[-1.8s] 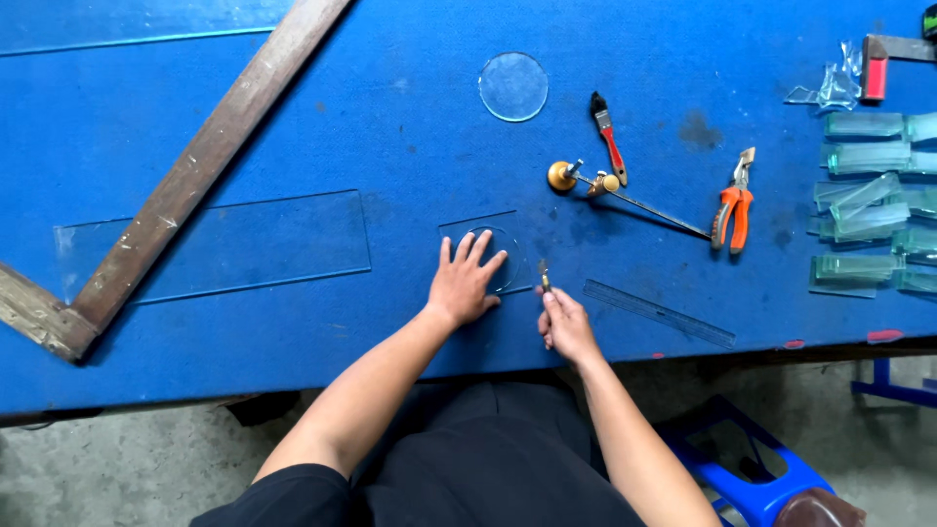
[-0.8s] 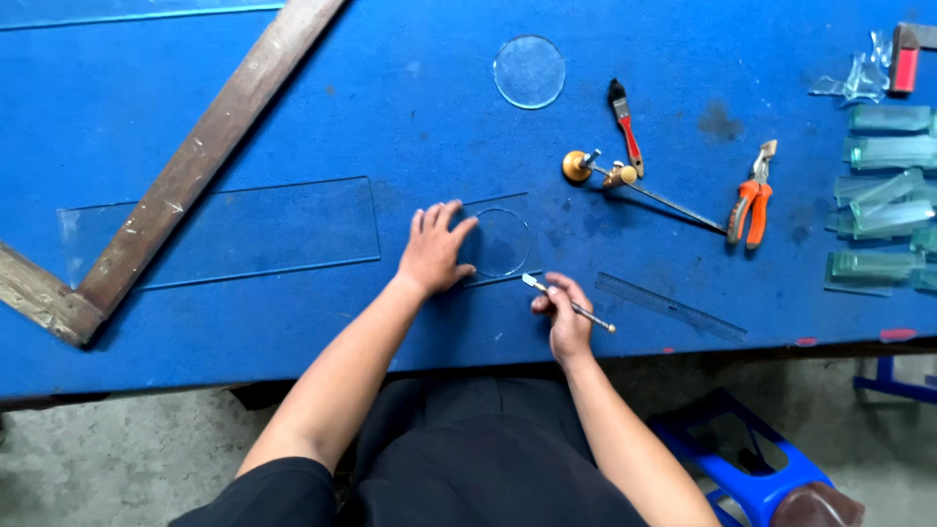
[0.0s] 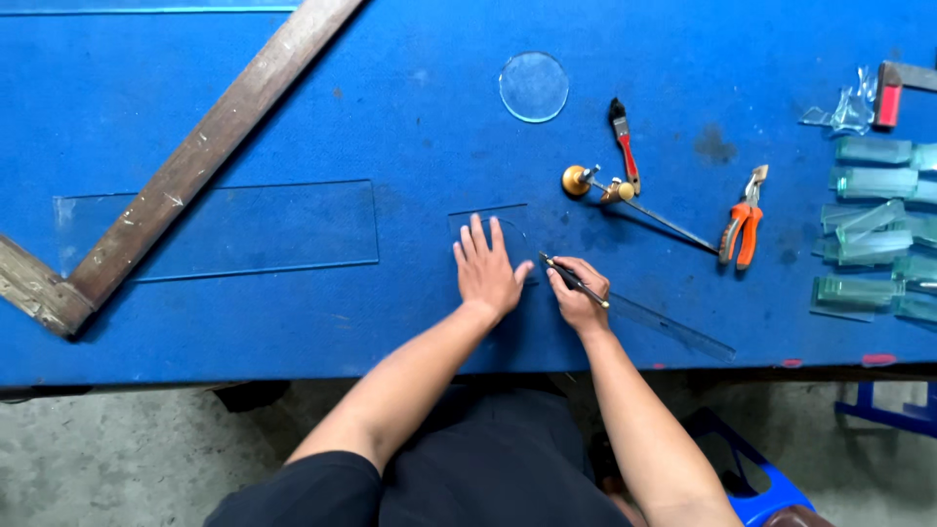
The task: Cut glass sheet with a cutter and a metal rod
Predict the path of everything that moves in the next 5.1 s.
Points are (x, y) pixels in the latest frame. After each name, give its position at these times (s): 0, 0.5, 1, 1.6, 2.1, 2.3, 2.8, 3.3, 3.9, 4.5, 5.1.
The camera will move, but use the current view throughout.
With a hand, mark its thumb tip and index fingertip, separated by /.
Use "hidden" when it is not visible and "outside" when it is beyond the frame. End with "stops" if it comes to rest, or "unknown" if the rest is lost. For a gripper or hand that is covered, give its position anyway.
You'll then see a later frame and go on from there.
pen-style glass cutter: (574, 280) (543, 303) (511, 307) (508, 303) (510, 296) (509, 291) (506, 281) (560, 311) (578, 320) (515, 346) (510, 349)
glass piece with scored circle: (492, 247) (473, 245) (469, 244) (470, 245) (469, 246) (469, 246) (470, 245) (470, 249) (473, 282) stops
left hand: (532, 266)/(492, 221) (462, 293)/(496, 236) (471, 283)/(476, 236) (468, 289)/(477, 237) (468, 287)/(477, 236) (468, 287)/(478, 235) (469, 287)/(478, 234) (486, 300)/(477, 221) (430, 295)/(510, 264) (464, 292)/(466, 237) (468, 296)/(466, 242)
right hand: (550, 268)/(552, 260) (521, 295)/(519, 286) (493, 295)/(492, 287) (490, 292)/(488, 285) (492, 289)/(488, 283) (490, 287)/(487, 280) (492, 280)/(488, 274) (531, 299)/(531, 293) (552, 307)/(554, 300) (494, 332)/(495, 322) (491, 334)/(491, 325)

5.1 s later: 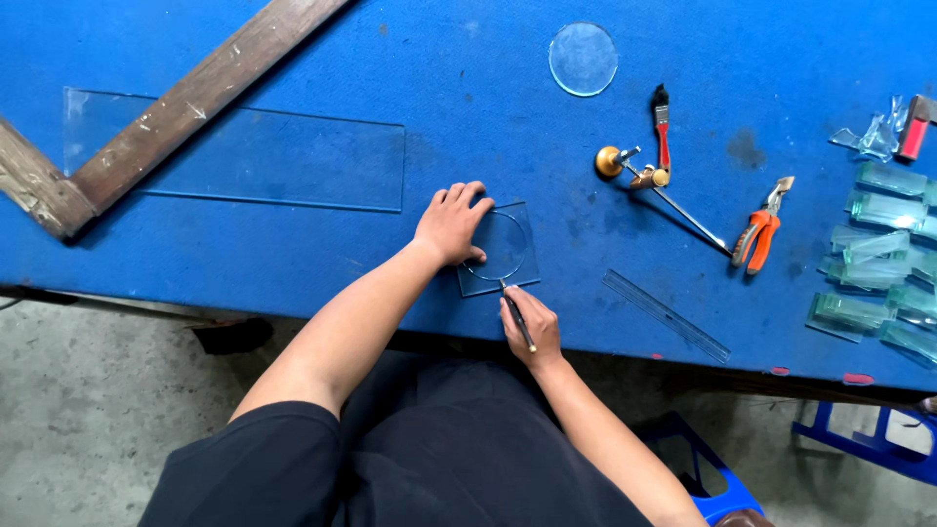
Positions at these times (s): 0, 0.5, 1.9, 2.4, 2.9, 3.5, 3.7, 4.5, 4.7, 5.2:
pen-style glass cutter: (518, 318) (515, 297) (589, 330) (564, 308) (525, 291) (523, 290) (522, 289) (516, 274) (520, 288) (587, 310)
glass piece with scored circle: (493, 247) (493, 246) (494, 251) (493, 227) stops
left hand: (483, 261)/(490, 206) (483, 259)/(490, 202) (478, 303)/(518, 217) (494, 149)/(541, 135) (493, 255)/(482, 179) (496, 257)/(483, 183) (495, 256)/(483, 182) (495, 256)/(482, 182) (494, 255)/(481, 179) (489, 284)/(512, 189)
right hand: (501, 300)/(503, 292) (500, 288)/(499, 282) (566, 310)/(570, 304) (539, 290)/(543, 283) (507, 277)/(509, 267) (508, 276)/(507, 269) (506, 276)/(505, 268) (504, 270)/(502, 264) (506, 280)/(502, 273) (564, 292)/(566, 285)

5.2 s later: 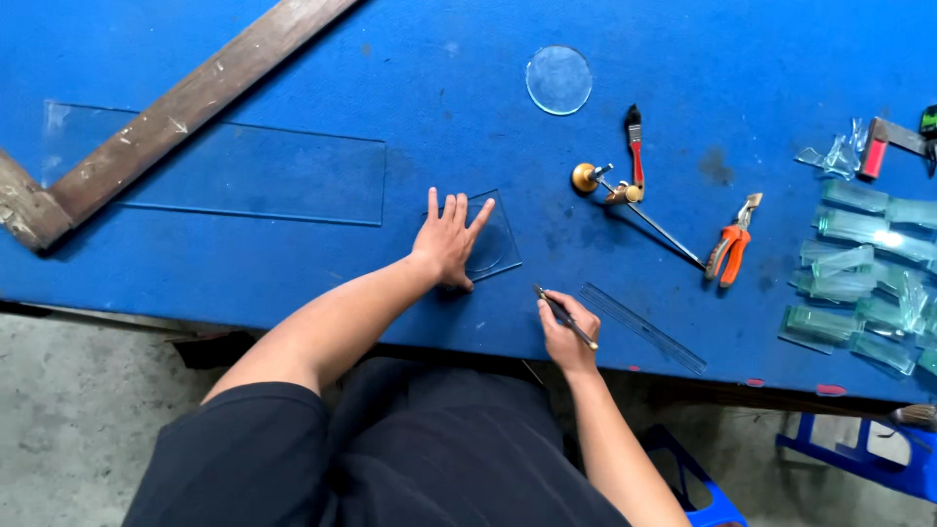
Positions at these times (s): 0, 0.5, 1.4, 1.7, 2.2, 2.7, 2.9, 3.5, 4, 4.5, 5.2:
pen-style glass cutter: (565, 318) (550, 314) (497, 305) (493, 306) (495, 294) (493, 300) (546, 293) (647, 274) (647, 274) (633, 262) (506, 385)
glass piece with scored circle: (473, 239) (482, 237) (484, 234) (483, 235) (481, 235) (479, 238) (478, 233) (484, 231) (503, 229) (522, 245) (499, 331)
left hand: (470, 292)/(491, 199) (436, 209)/(504, 187) (472, 262)/(480, 190) (473, 263)/(480, 192) (474, 263)/(481, 193) (473, 264)/(478, 194) (476, 252)/(476, 185) (460, 242)/(427, 215) (479, 214)/(459, 178) (496, 262)/(487, 202) (484, 327)/(479, 268)
right hand: (543, 300)/(545, 293) (527, 297)/(529, 291) (485, 287)/(485, 281) (483, 288)/(483, 282) (485, 282)/(484, 277) (482, 289)/(481, 286) (522, 281)/(522, 281) (553, 252)/(558, 245) (597, 251)/(593, 242) (627, 264)/(636, 262) (500, 398)/(498, 369)

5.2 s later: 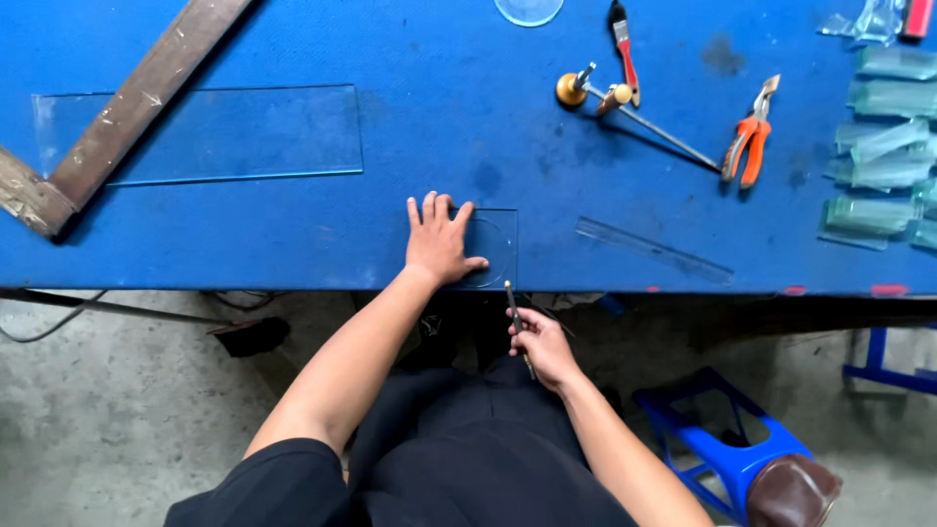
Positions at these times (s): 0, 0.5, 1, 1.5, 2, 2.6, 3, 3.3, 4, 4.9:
pen-style glass cutter: (518, 328) (482, 349) (482, 338) (485, 349) (503, 344) (503, 341) (492, 339) (484, 343) (485, 338) (499, 346)
glass piece with scored circle: (477, 249) (474, 280) (470, 283) (468, 288) (452, 277) (452, 277) (468, 278) (470, 281) (464, 280) (457, 273)
left hand: (484, 268)/(470, 207) (468, 284)/(470, 223) (470, 286)/(472, 225) (469, 287)/(471, 226) (456, 309)/(444, 313) (404, 229)/(393, 212) (472, 289)/(462, 217) (473, 293)/(474, 219) (473, 292)/(476, 218) (441, 294)/(483, 215)
right hand: (512, 340)/(508, 312) (477, 352)/(476, 342) (476, 351)/(474, 335) (480, 354)/(477, 343) (496, 346)/(495, 335) (498, 347)/(496, 336) (488, 349)/(487, 338) (479, 350)/(477, 340) (481, 350)/(480, 336) (495, 351)/(493, 343)

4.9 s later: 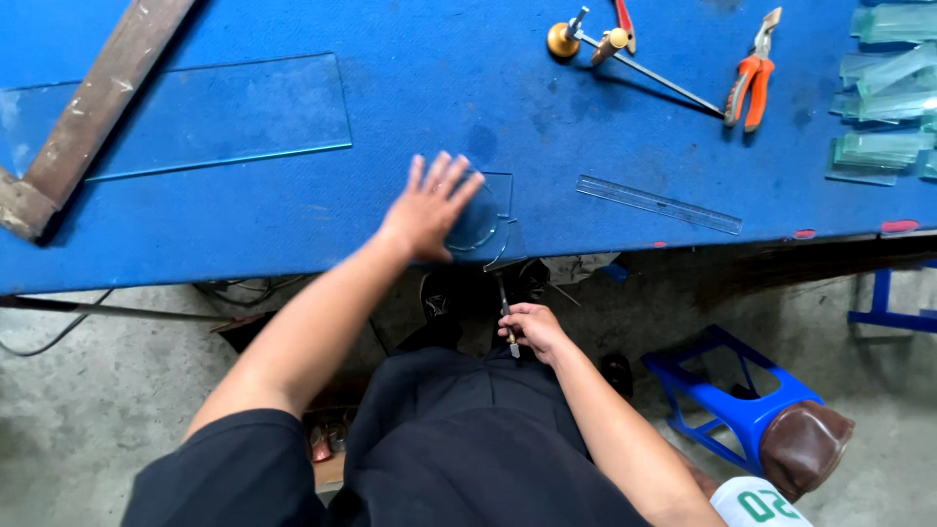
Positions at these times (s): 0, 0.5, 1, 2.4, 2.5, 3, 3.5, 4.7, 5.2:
pen-style glass cutter: (507, 315) (511, 274) (525, 246) (478, 296) (480, 301) (489, 312) (472, 310) (465, 306) (466, 305)
glass piece with scored circle: (467, 217) (456, 196) (456, 188) (439, 227) (439, 229) (438, 234) (433, 227) (448, 230) (452, 227)
curved glass corner offcut: (509, 249) (509, 249) (509, 242) (521, 226) stops
left hand: (445, 263)/(482, 176) (479, 196)/(428, 154) (479, 206)/(446, 144) (446, 249)/(459, 187) (443, 253)/(459, 193) (463, 300)/(464, 213) (418, 288)/(420, 207) (411, 270)/(403, 277) (418, 268)/(416, 268)
right hand: (504, 319)/(500, 312) (506, 291)/(504, 274) (520, 260)/(517, 245) (480, 310)/(476, 299) (483, 313)/(479, 304) (488, 321)/(484, 313) (469, 315)/(465, 309) stops

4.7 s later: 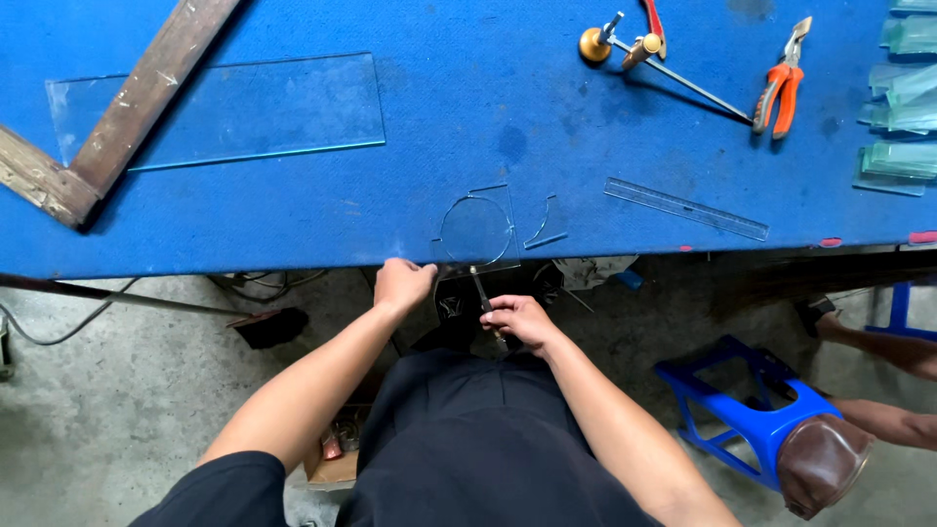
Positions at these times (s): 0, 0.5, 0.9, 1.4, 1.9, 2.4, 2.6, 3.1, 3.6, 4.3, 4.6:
pen-style glass cutter: (488, 307) (488, 306) (492, 310) (486, 309) (484, 310) (510, 324) (510, 319) (512, 310) (505, 311) (492, 308) (499, 317)
glass piece with scored circle: (476, 231) (478, 228) (479, 229) (479, 227) (478, 229) (478, 233) (478, 233) (476, 234) (467, 230) (462, 224) (460, 222)
curved glass corner offcut: (444, 261) (446, 262) (447, 262) (448, 262) (444, 266) (460, 193) (531, 147) stops
left hand: (435, 270)/(427, 277) (442, 268)/(439, 269) (443, 268)/(439, 270) (446, 270)/(443, 270) (444, 273)/(442, 273) (451, 198)/(452, 201) (506, 161)/(492, 147) (472, 259)/(471, 276) (469, 248)/(458, 257) (443, 227)/(422, 207) (444, 229)/(412, 198)
right hand: (485, 318)/(482, 307) (488, 318)/(483, 307) (492, 320)/(487, 308) (484, 317)/(480, 305) (482, 313)/(478, 306) (509, 330)/(504, 323) (509, 325)/(505, 318) (509, 314)/(504, 309) (503, 317)/(499, 311) (487, 307)/(483, 303) (496, 316)/(491, 312)

